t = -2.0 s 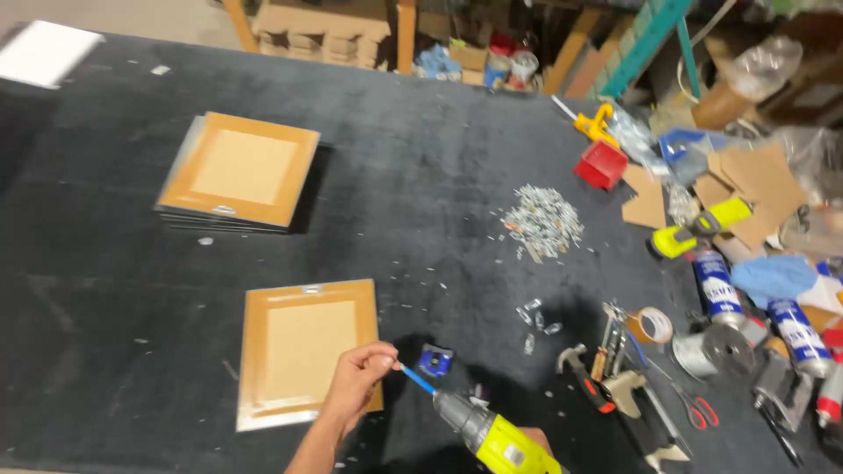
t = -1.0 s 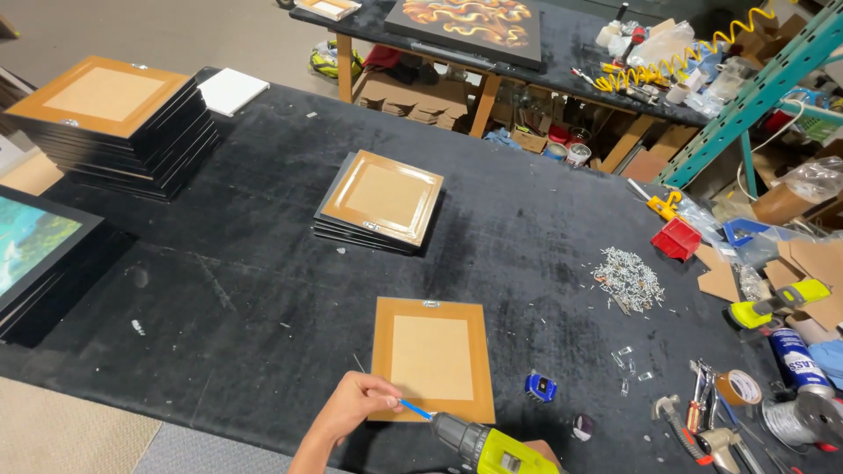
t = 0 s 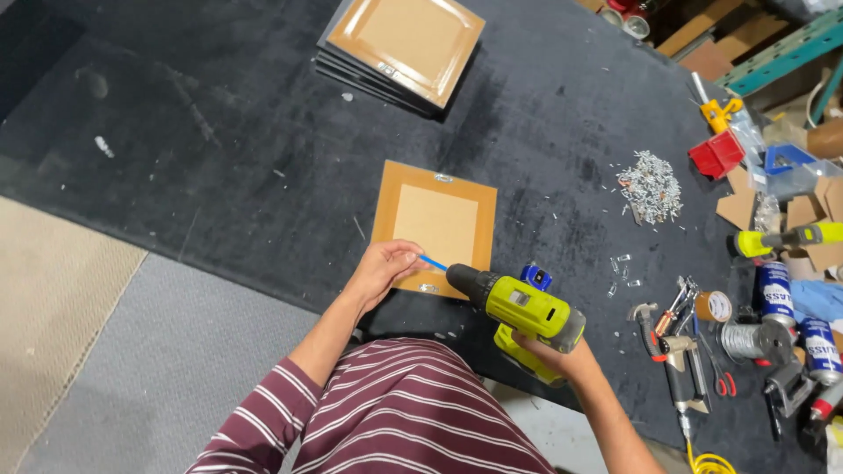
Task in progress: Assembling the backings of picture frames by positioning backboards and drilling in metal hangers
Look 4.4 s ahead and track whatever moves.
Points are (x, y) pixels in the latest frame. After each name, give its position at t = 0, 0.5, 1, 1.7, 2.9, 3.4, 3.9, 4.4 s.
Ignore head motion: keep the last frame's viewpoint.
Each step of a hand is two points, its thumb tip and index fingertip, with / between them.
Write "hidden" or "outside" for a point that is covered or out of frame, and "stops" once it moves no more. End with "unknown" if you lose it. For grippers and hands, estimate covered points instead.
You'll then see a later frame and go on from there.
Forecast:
green cordless drill with blue bit: (524, 307) (477, 288) (462, 282) (459, 280) (450, 285) (451, 282) (451, 281) (487, 287)
left hand: (416, 257)/(422, 249) (417, 281)/(429, 275) (408, 296)/(430, 283) stops
right hand: (514, 338)/(523, 320) (476, 314)/(502, 304) (461, 301)/(488, 297) (459, 301)/(486, 298) (448, 303)/(472, 303) (448, 302)/(473, 296) (449, 300)/(472, 294) (485, 314)/(499, 296)

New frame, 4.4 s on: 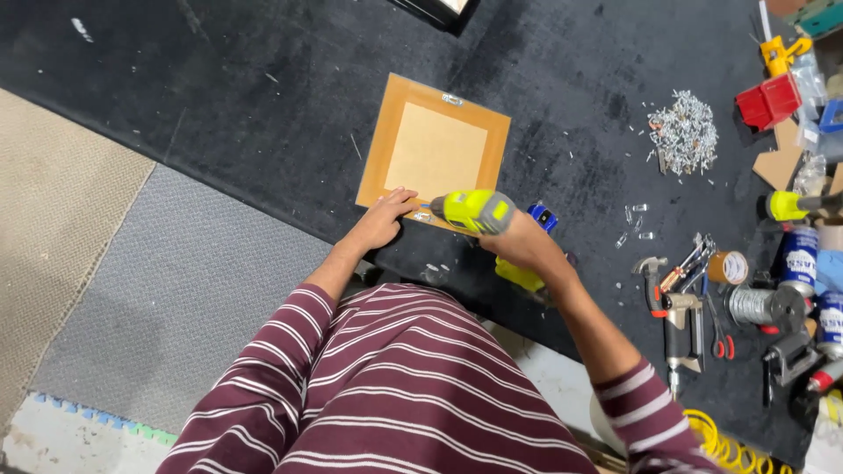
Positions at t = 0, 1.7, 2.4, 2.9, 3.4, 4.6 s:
square picture frame with brown paper backing: (435, 153) (336, 227) outside outside outside outside
left hand: (393, 224)/(420, 209) (251, 193)/(254, 169) outside outside outside outside

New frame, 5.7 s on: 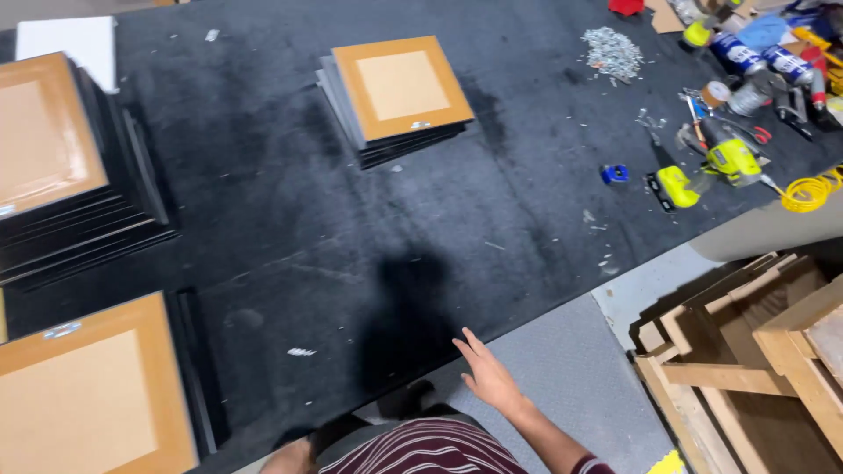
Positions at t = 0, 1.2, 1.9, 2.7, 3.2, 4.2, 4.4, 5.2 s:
square picture frame with brown paper backing: (402, 86) (386, 99) (495, 247) (499, 218) (518, 202) stops
blue tape measure: (614, 174) (614, 174) (610, 178) (609, 209) (540, 273) (509, 291) (510, 292) (508, 280)
left hand: (307, 462)/(303, 464) (451, 130)/(446, 136) (483, 283)/(481, 291) (453, 186)/(443, 187) (550, 238)/(543, 248) (518, 275)/(523, 283) (517, 275)/(523, 282) (515, 275)/(523, 276)

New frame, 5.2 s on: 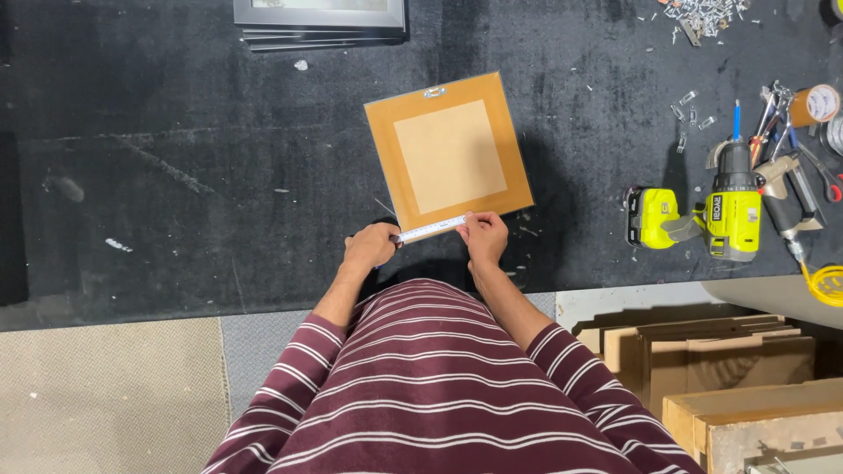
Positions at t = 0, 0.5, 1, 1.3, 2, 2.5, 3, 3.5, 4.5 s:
blue tape measure: (386, 245) (387, 246) (413, 280) (449, 279) (589, 203) (598, 147) stops
small metal hanger: (706, 122) (706, 122) (706, 122) (706, 122) (706, 122) (698, 123) outside (553, 236) (472, 218)
left hand: (390, 243)/(403, 248) (391, 246)/(404, 250) (421, 276)/(426, 286) (455, 276)/(454, 290) (606, 213)/(601, 214) (613, 158)/(605, 129) (569, 197)/(575, 189) (556, 247)/(559, 232) (470, 225)/(466, 220)
right hand: (467, 215)/(468, 216) (469, 217)/(469, 217) (478, 247)/(475, 247) (522, 256)/(513, 253) (820, 142)/(811, 135) (701, 127)/(710, 117) outside (570, 237)/(568, 232) (568, 302)/(571, 283)

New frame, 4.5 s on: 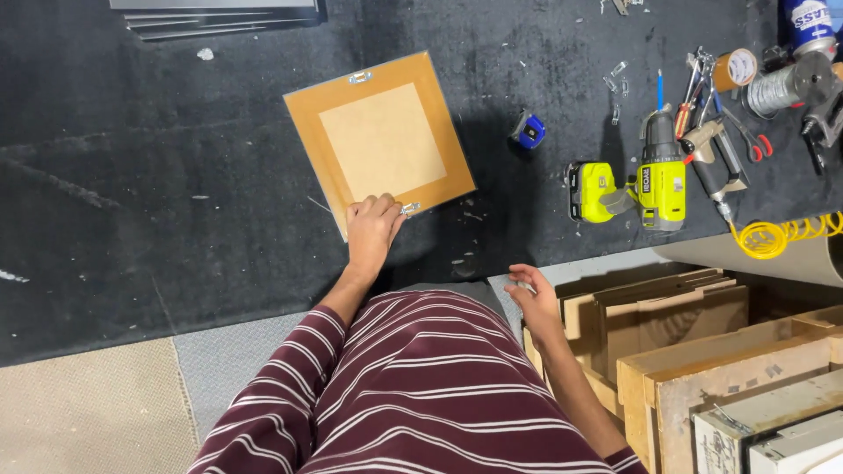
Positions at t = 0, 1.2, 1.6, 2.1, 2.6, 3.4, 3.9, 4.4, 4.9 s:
green cordless drill with blue bit: (661, 188) (661, 167) (792, 83) outside outside outside stops
green cordless impact driver: outside outside outside outside outside outside outside (822, 127) (657, 207)
left hand: (406, 217)/(402, 211) (478, 172)/(483, 167) (549, 149)/(557, 140) (563, 101)/(569, 90) (589, 32)/(598, 23) (507, 72)/(505, 58) (535, 62)/(540, 58) (632, 71)/(632, 71) (516, 184)/(518, 173)
right hand: (510, 287)/(512, 267) (655, 178)/(697, 131) (795, 81)/(838, 33) outside outside outside unknown

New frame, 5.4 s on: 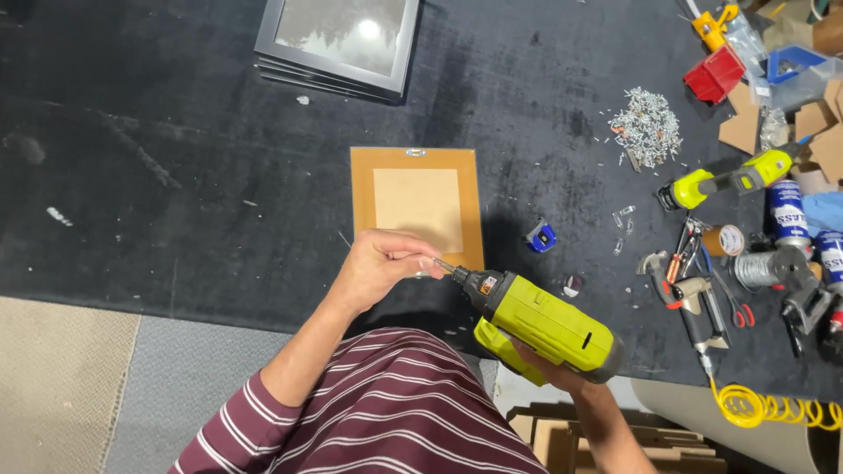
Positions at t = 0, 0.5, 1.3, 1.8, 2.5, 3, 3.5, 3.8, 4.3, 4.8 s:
green cordless impact driver: (547, 327) (550, 332) (481, 273) (470, 264) (467, 267) (462, 269) stops
left hand: (436, 265)/(442, 254) (440, 259)/(446, 252) (443, 270)/(447, 266) (441, 271)/(447, 269) (438, 273)/(446, 275) stops
right hand: (510, 343)/(511, 328) (501, 350)/(510, 333) (478, 302)/(484, 319) (473, 283)/(483, 286) (465, 290)/(482, 280) (460, 293)/(480, 281) (457, 292)/(474, 282) stops

